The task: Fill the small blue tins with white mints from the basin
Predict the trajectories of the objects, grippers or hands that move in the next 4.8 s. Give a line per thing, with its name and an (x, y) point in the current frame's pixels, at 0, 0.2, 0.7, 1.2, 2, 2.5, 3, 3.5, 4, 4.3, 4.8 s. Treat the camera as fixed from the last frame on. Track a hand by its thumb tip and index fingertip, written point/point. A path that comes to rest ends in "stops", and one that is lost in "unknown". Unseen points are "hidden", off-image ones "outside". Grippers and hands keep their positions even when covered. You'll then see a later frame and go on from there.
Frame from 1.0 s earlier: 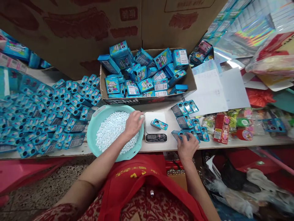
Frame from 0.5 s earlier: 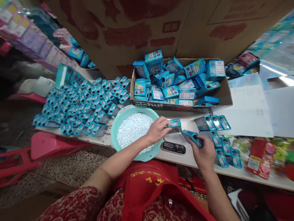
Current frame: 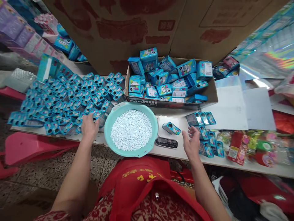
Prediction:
small blue tin: (172, 128) (172, 128) (172, 128) (173, 129) (152, 131) (148, 132) (173, 131) (175, 130) (175, 130) (175, 130) (172, 124)
left hand: (99, 118)/(94, 113) (103, 118)/(101, 113) (121, 115)/(121, 113) (143, 131)/(141, 130) (133, 112)/(133, 121) (137, 110)/(138, 119) (137, 122)/(135, 121) (136, 126)/(135, 124) (138, 129)/(136, 125) (137, 129)/(137, 126) (146, 112)/(151, 114)
right hand: (182, 131)/(190, 126) (186, 137)/(190, 133) (179, 133)/(182, 128) (171, 132)/(178, 125) (151, 135)/(154, 130) (145, 135)/(149, 130) (171, 134)/(175, 130) (174, 139)/(184, 131) (181, 145)/(186, 140) (178, 140)/(184, 134) (172, 131)/(175, 126)

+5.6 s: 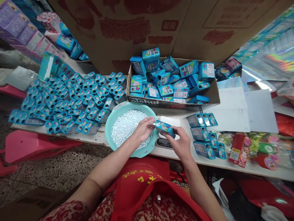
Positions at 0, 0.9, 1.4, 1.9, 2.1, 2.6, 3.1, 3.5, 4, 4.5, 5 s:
small blue tin: (164, 128) (174, 132) (174, 132) (174, 128) (149, 112) (98, 126) stops
small blue tin: (204, 149) (204, 149) (202, 146) (193, 148) (195, 148) (172, 129) (173, 128) (173, 128) (173, 129) (177, 129) (146, 132)
left hand: (155, 120)/(154, 118) (142, 119)/(143, 118) (153, 119)/(152, 123) (167, 130)/(167, 129) (141, 119)/(141, 118) (96, 130)/(94, 130) (114, 119)/(113, 120) (142, 116)/(141, 120) (143, 123)/(141, 126) (135, 120)/(135, 124) (136, 110)/(139, 120)
right hand: (165, 133)/(168, 128) (192, 142)/(198, 140) (201, 146)/(202, 149) (192, 147)/(198, 148) (192, 147)/(200, 148) (170, 129)/(175, 127) (190, 136)/(189, 134) (193, 140)/(189, 139) (172, 132)/(179, 126) (174, 130)/(179, 127) (143, 134)/(146, 129)

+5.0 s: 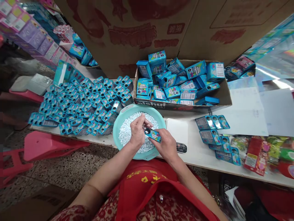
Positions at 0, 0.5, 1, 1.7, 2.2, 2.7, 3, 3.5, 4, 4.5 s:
small blue tin: (153, 134) (159, 133) (181, 131) (180, 131) (185, 132) (112, 132) (106, 134) (107, 130) (106, 133) (106, 133)
small blue tin: (210, 137) (210, 137) (210, 137) (208, 135) (206, 136) (206, 139) (188, 132) (179, 131) stops
left hand: (144, 113)/(147, 122) (139, 112)/(143, 115) (148, 123)/(147, 126) (148, 124)/(146, 126) (184, 131)/(189, 128) (113, 134)/(108, 127) (107, 136)/(102, 132) (109, 134)/(110, 124) (154, 122)/(159, 121) (152, 127)/(155, 126)
right hand: (150, 136)/(153, 131) (157, 135)/(161, 130) (183, 133)/(188, 128) (209, 134)/(212, 135) (206, 136)/(209, 136) (202, 136)/(208, 133) (185, 133)/(191, 127) (198, 134)/(198, 130) (201, 141)/(197, 139) (187, 137)/(190, 132)

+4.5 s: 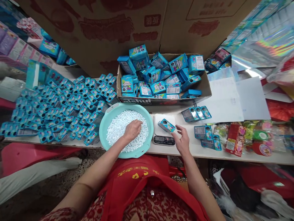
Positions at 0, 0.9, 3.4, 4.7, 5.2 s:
small blue tin: (167, 126) (149, 125) hidden hidden hidden
small blue tin: (190, 114) (190, 114) (190, 114) (168, 122) (168, 122)
left hand: (140, 125)/(143, 124) (135, 114)/(141, 116) unknown
right hand: (172, 132)/(175, 126) (145, 129)/(147, 122) (191, 116)/(195, 113) (181, 142)/(183, 138) (174, 146)/(183, 140)

